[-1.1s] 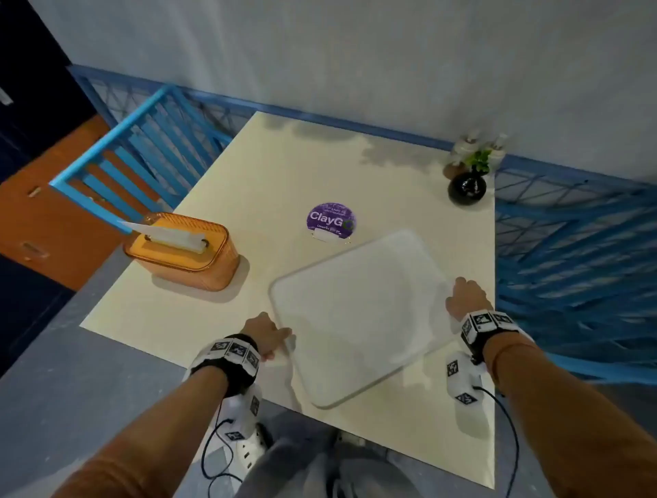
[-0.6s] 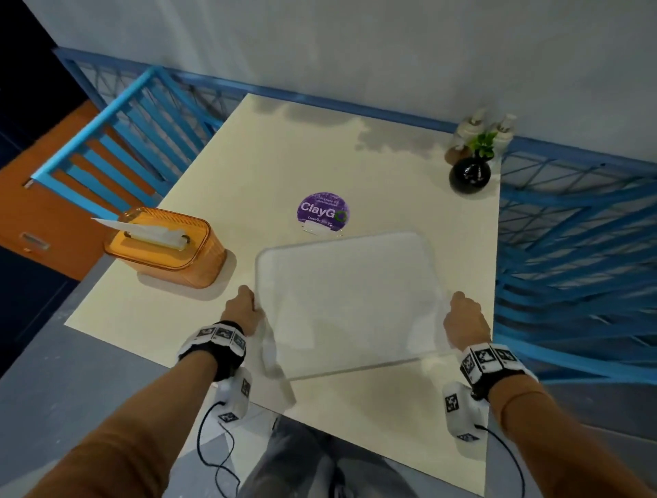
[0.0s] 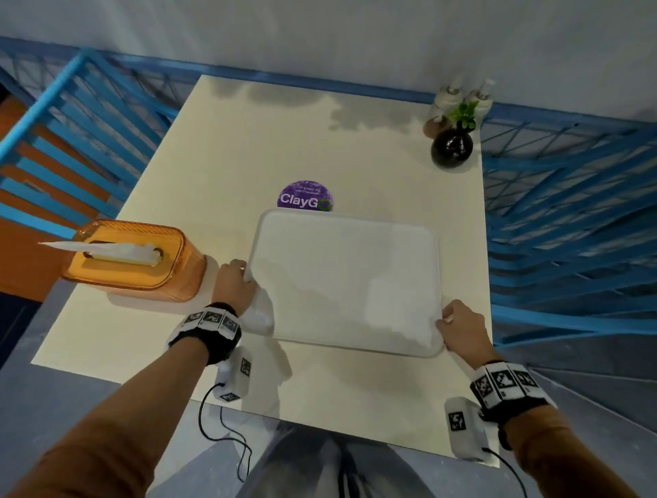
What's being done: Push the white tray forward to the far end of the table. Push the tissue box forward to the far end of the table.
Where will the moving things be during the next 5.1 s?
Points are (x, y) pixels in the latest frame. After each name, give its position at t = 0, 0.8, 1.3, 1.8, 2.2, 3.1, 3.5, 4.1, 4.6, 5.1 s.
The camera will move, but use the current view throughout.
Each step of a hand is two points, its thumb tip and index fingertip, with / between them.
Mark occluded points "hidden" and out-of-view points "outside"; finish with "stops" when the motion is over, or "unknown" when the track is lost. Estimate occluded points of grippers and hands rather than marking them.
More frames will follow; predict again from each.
white tray: (346, 281) (336, 222) (333, 162) (341, 129) (343, 129) stops
orange tissue box: (133, 261) (133, 261) (133, 261) (133, 261) (133, 261) (133, 261) (133, 261) (139, 251) (154, 208) (198, 107)
left hand: (249, 283)/(244, 271) (245, 230)/(246, 223) (253, 163)/(253, 162) (267, 130)/(267, 130) (266, 132)/(267, 131) (205, 157)/(211, 136) outside (81, 246)/(96, 245) (104, 203)/(118, 206) (161, 90)/(172, 106)
right hand: (441, 320)/(444, 320) (420, 266)/(423, 264) (411, 199)/(411, 197) (411, 162)/(419, 160) (414, 164)/(420, 162) (341, 230)/(327, 228) (209, 253)/(211, 243) (156, 248)/(183, 247) (174, 210)/(182, 205) (217, 102)/(216, 102)

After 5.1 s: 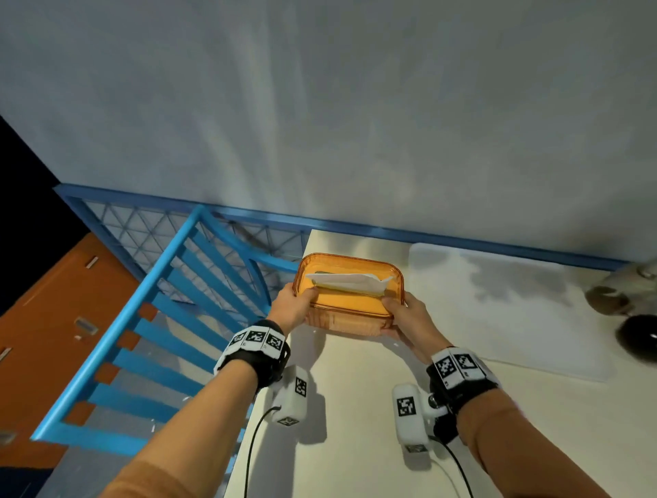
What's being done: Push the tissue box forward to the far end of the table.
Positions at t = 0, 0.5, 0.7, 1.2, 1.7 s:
orange tissue box: (348, 294) (355, 278) (357, 270) (356, 239) (358, 234)
left hand: (319, 285)/(308, 286) (347, 287)/(315, 253) (350, 284)/(315, 246) (349, 248)/(320, 218) (351, 241)/(318, 214)
right hand: (382, 297)/(378, 295) (376, 287)/(393, 261) (371, 281)/(396, 252) (372, 247)/(389, 223) (374, 241)/(386, 224)

